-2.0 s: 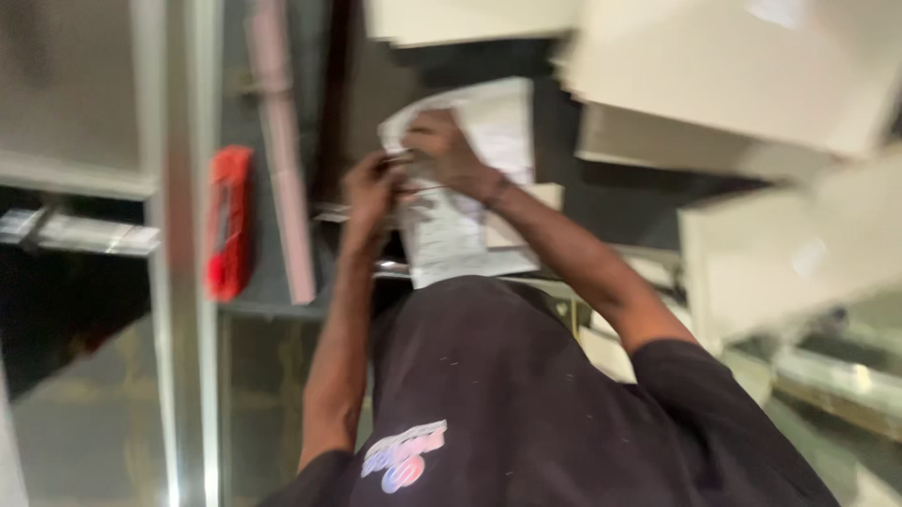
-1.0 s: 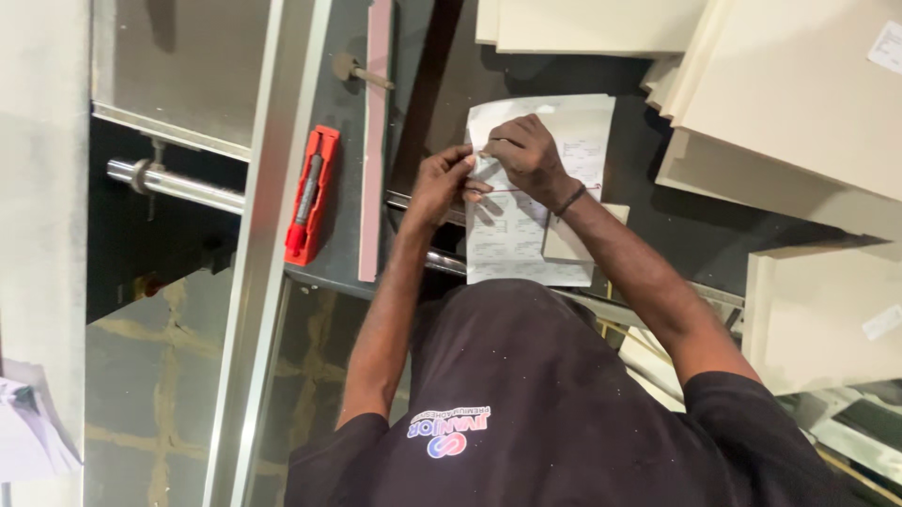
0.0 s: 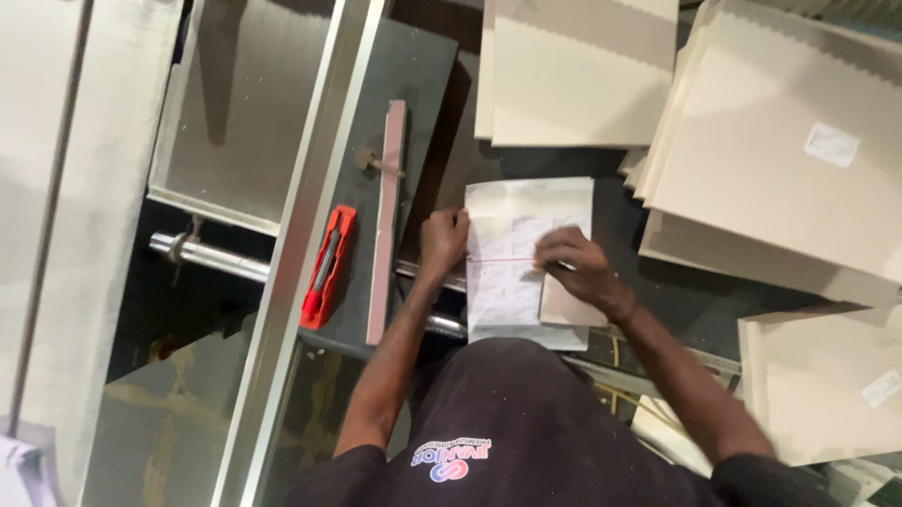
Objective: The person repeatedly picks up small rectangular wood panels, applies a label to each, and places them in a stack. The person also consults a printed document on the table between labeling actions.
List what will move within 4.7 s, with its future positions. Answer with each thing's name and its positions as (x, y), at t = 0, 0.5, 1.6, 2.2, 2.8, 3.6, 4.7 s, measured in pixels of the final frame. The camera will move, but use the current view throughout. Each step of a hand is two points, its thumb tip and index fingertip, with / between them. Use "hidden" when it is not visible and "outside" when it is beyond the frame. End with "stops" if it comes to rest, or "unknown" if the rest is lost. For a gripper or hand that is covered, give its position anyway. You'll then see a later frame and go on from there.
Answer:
beige wood panel: (581, 68) (581, 68) (581, 68) (581, 68) (581, 68) (579, 10) (500, 185)
printed label sheet: (527, 262) (521, 279) stops
small white label: (533, 256) (567, 261) outside outside outside outside (507, 161)
left hand: (470, 203)/(465, 215) outside (519, 285)/(533, 252) (528, 272)/(547, 244) (482, 170)/(474, 142) (514, 134)/(507, 143) (424, 292)/(419, 270)
right hand: (538, 268)/(541, 263) (569, 262)/(576, 259) outside (543, 16)/outside (536, 40)/(593, 5) (550, 155)/(572, 128) (567, 268)/(563, 230)

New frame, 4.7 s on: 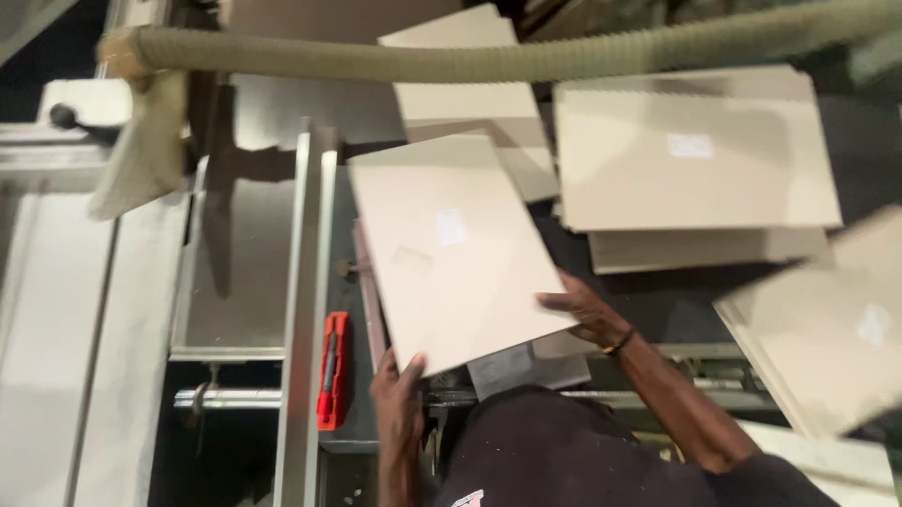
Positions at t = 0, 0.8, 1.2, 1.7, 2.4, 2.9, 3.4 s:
beige wood panel: (458, 251) (851, 348) (882, 339) (828, 312) stops
printed label sheet: (524, 363) (524, 363) (524, 363) (524, 363) (524, 363) (524, 363) (527, 318)
small white label: (451, 227) (856, 348) (894, 332) (888, 308) stops
left hand: (423, 362)/(415, 347) (689, 350)/(687, 339) (772, 324)/(760, 323) (518, 307)/(521, 288) (480, 295)/(462, 286) (482, 293)/(451, 281) (489, 284)/(485, 286)
right hand: (536, 298)/(525, 272) (778, 469)/(798, 448) (805, 435)/(846, 424) (598, 352)/(597, 338) (513, 283)/(507, 260) stops

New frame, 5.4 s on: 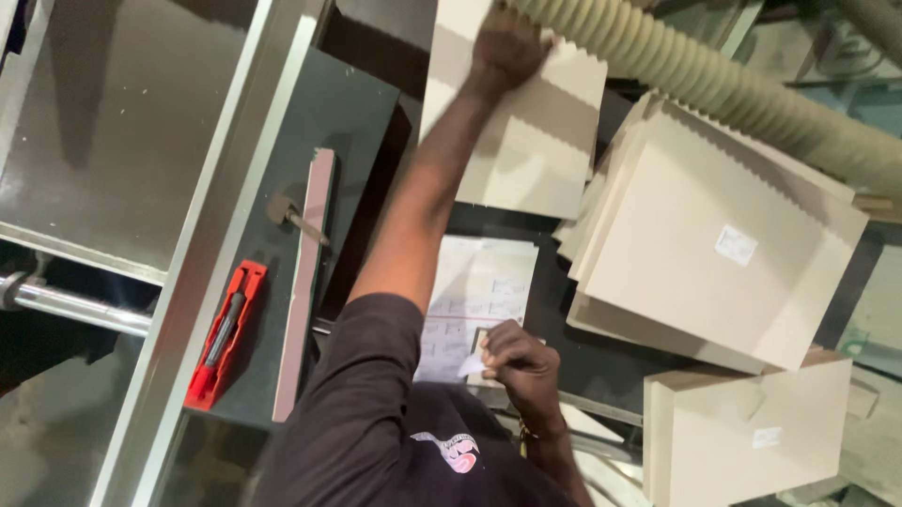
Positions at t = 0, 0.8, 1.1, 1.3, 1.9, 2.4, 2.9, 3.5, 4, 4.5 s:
beige wood panel: (514, 99) (514, 99) (514, 99) (514, 99) (515, 81) (508, 102) (432, 223) (570, 337) (725, 478) (741, 445)
small white label: (472, 365) (516, 83) (511, 79) (511, 83) (510, 95) (509, 106) (435, 213) (561, 378) (733, 489) (752, 454)
right hand: (479, 361)/(493, 362) (512, 69)/(529, 65) (481, 83)/(532, 51) (466, 85)/(514, 42) (466, 69)/(515, 29) (489, 265)/(508, 243) (519, 309)/(480, 273) (513, 485)/(535, 430) outside (637, 463)/(642, 456)

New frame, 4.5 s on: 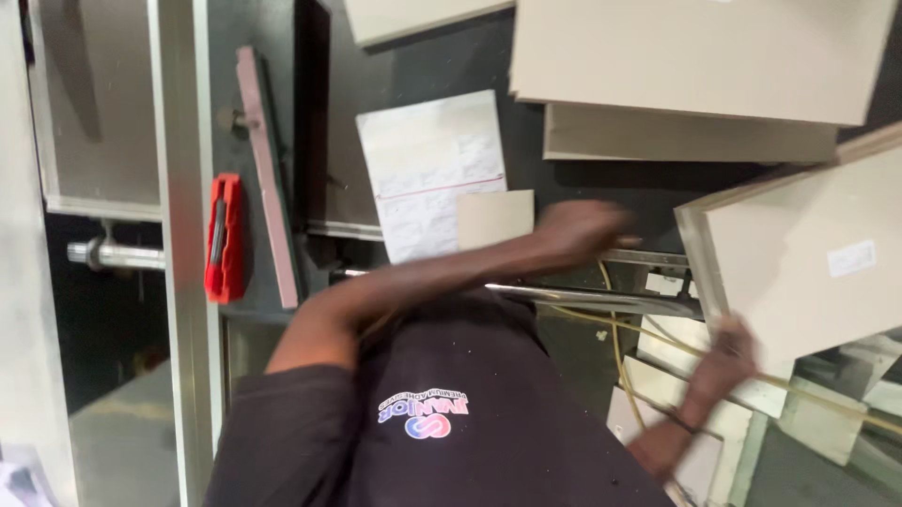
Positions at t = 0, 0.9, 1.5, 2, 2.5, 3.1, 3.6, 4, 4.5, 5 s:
small white label: (476, 149) (476, 149) (479, 133) (477, 139) (473, 186) (434, 125) outside outside stops
left hand: (617, 235)/(614, 221) (440, 223)/(420, 191) (454, 198)/(435, 155) (464, 198)/(447, 112) (454, 153)/(446, 104) outside (417, 180)/(410, 150) stops
right hand: (713, 316)/(720, 308) (507, 139)/(516, 124) (507, 135)/(511, 124) (507, 140)/(504, 135) (504, 199)/(504, 193) (450, 144)/(452, 147) outside outside outside outside

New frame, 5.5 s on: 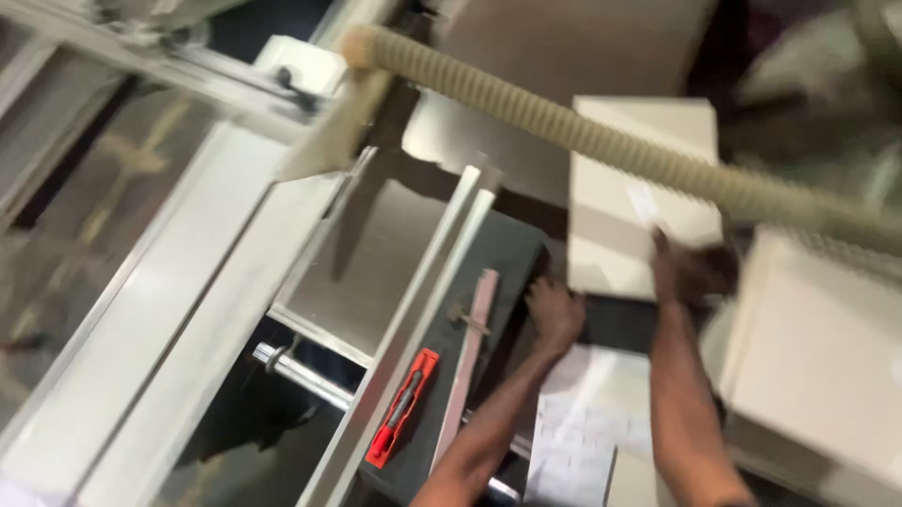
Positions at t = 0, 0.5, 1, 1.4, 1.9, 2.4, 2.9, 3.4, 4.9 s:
beige wood panel: (644, 197) (635, 200) (632, 230) (582, 298) (543, 405) outside outside outside outside
beige wood panel: (832, 359) (832, 359) (832, 359) (832, 359) (832, 359) (832, 359) (832, 359) (869, 376) outside
small white label: (644, 201) (636, 203) (637, 225) (585, 295) (545, 428) outside outside outside outside
left hand: (582, 297)/(559, 281) (583, 273)/(556, 260) (564, 267)/(553, 257) (486, 362)/(479, 340) (421, 493)/(427, 448) outside outside (715, 355)/(673, 321) (691, 373)/(673, 348)
right hand: (650, 218)/(723, 228) (648, 235)/(720, 256) (652, 284)/(683, 304) (602, 359)/(592, 357) (580, 505)/(595, 477) outside outside outside outside

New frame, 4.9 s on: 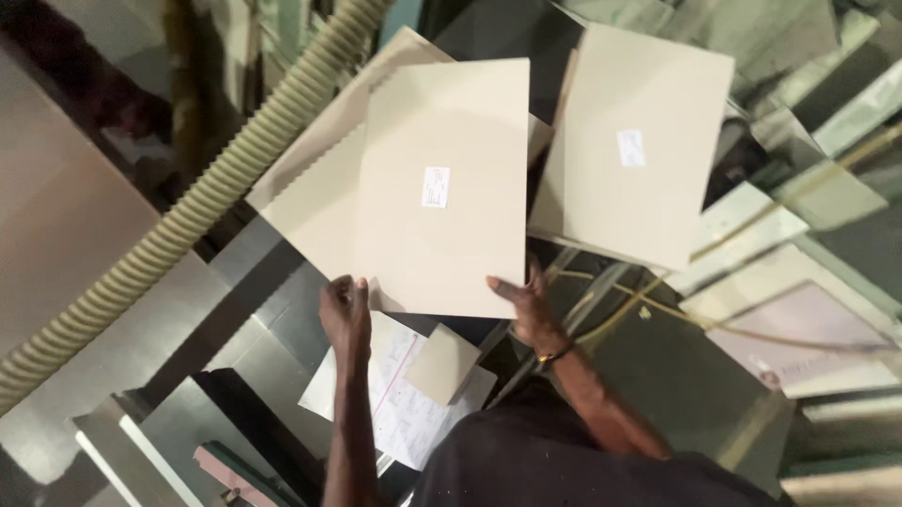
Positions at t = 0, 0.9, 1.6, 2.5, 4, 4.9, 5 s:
beige wood panel: (441, 187) (648, 133) (607, 181) stops
printed label sheet: (392, 383) (392, 383) (392, 383) (369, 392) (341, 383) (355, 381) (355, 381)
small square wood block: (443, 363) (443, 363) (443, 363) (418, 347) (325, 309) stops
left hand: (366, 278)/(349, 279) (571, 201)/(564, 189) (393, 402)/(359, 413) (359, 392)/(347, 399) (351, 394)/(359, 385) (366, 381)/(347, 373) (365, 381)/(347, 372)
right hand: (490, 281)/(496, 258) (724, 219)/(731, 205) (496, 369)/(440, 322) (454, 355)/(407, 318) (444, 374)/(441, 367) (349, 375)/(340, 370) (347, 375)/(339, 371)

